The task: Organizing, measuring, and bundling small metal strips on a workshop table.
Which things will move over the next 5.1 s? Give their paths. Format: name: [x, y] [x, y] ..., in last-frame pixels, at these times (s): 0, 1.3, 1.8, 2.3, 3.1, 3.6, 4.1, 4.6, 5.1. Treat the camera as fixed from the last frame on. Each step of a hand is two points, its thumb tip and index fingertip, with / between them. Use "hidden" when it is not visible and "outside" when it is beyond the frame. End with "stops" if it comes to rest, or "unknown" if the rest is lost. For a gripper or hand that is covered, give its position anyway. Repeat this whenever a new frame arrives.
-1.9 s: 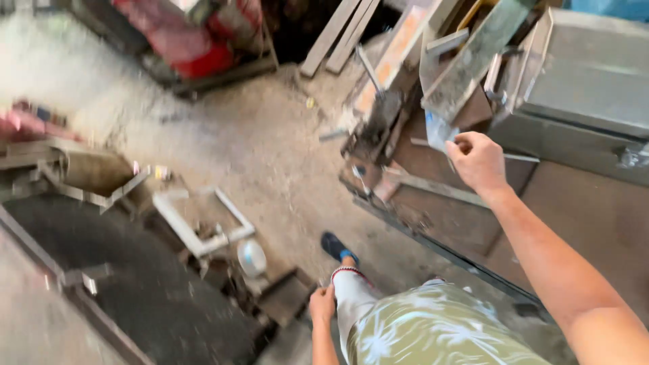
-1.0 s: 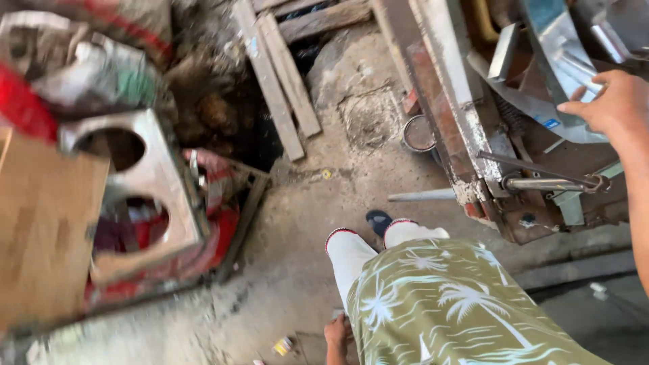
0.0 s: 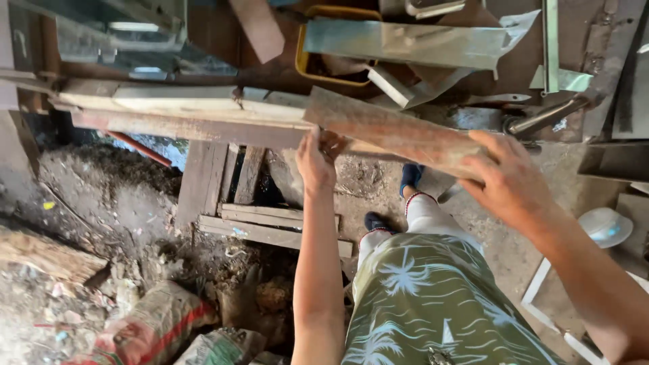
shiny rectangular sheet metal strip: [398, 134] [408, 137] [408, 137] [408, 137] [429, 123] [426, 100] hidden hidden hidden
dark steel clamp crank lever: [617, 56] [554, 80] hidden hidden [614, 49] stops
gray pipe handle of the bending leaf: [450, 192] [450, 192] [450, 192] [450, 192] [461, 195] [524, 252] [528, 251] [542, 258] [505, 233]
left hand: [314, 129]/[327, 132] [321, 58]/[330, 74] [238, 192]/[248, 199] [294, 226]/[289, 227] [355, 167]/[353, 137] [365, 135]/[352, 98] [364, 134]/[349, 96] [369, 131]/[348, 100] [368, 131]/[346, 106]
right hand: [463, 187]/[467, 163] [477, 95]/[461, 89] unknown

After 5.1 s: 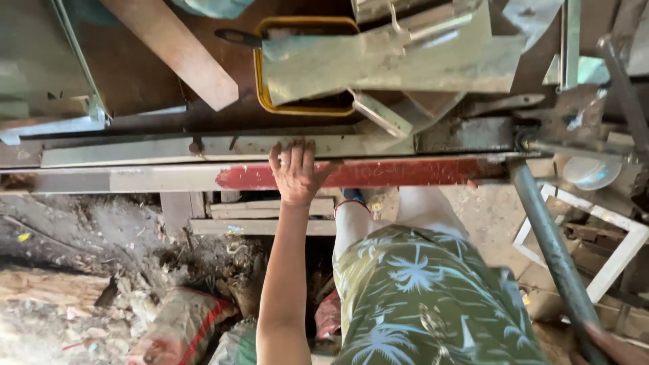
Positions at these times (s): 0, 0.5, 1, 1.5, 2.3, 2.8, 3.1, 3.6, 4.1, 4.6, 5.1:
shiny rectangular sheet metal strip: hidden hidden hidden hidden hidden [310, 183] [275, 175] [268, 181] [257, 182] hidden hidden
dark steel clamp crank lever: [626, 93] [626, 93] [628, 83] [584, 170] [627, 81] stops
gray pipe handle of the bending leaf: [494, 225] [469, 200] [456, 181] [456, 181] [456, 181] [456, 181] [456, 181] [481, 206] [511, 236] [534, 224] [536, 207]
left hand: [340, 164]/[309, 144] [361, 181]/[347, 158] [352, 155]/[355, 144] [355, 157]/[355, 154] [359, 166]/[361, 162] [266, 189]/[270, 175] [241, 176]/[236, 169] [270, 183]/[255, 171] [261, 177]/[251, 175] [253, 172]/[215, 145] [255, 174]/[219, 142]

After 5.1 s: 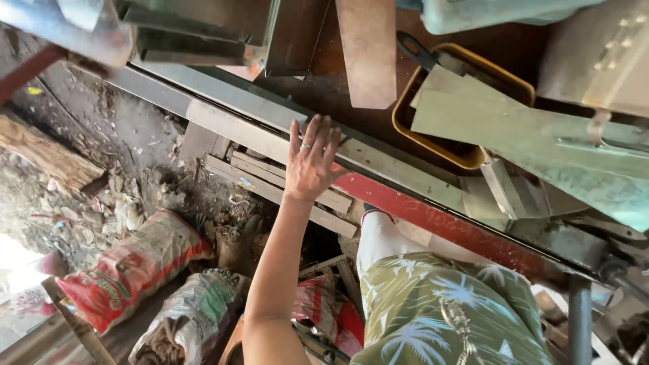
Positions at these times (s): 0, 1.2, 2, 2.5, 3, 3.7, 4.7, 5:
shiny rectangular sheet metal strip: hidden [452, 269] [502, 261] [481, 228] [483, 230] [480, 231] [485, 237] [487, 232]
gray pipe handle of the bending leaf: [580, 324] [523, 288] stops
left hand: [349, 172]/[338, 128] [425, 266]/[442, 255] [461, 261]/[454, 254] [419, 200]/[417, 204] [424, 198]/[423, 204] [420, 203]/[418, 209] [421, 203]/[420, 210] [418, 199]/[421, 208]
right hand: [569, 334]/[557, 339] [518, 280]/[509, 274] [540, 279]/[532, 280] [547, 269]/[534, 272] unknown

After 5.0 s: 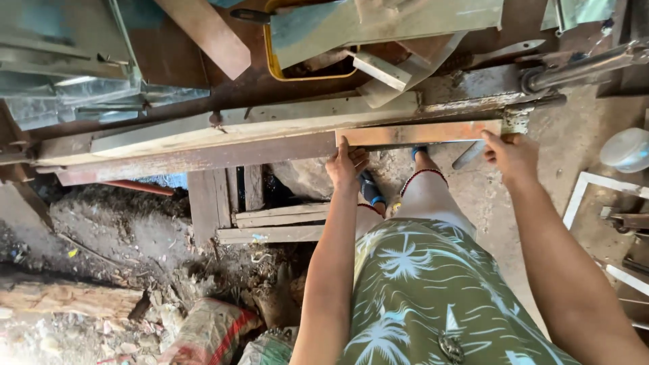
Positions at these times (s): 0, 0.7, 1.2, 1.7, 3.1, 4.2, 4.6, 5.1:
shiny rectangular sheet metal strip: [418, 134] [420, 135] [416, 131] [412, 122] [411, 130] [423, 127] stops
dark steel clamp crank lever: outside outside outside [614, 31] [597, 61] [573, 50] stops
right hand: [486, 134]/[490, 142] [491, 137]/[492, 136] [506, 128]/[503, 129] outside/[498, 40] [494, 98]/[490, 78] [489, 127]/[485, 131] [489, 133]/[490, 138] [488, 128]/[492, 129]

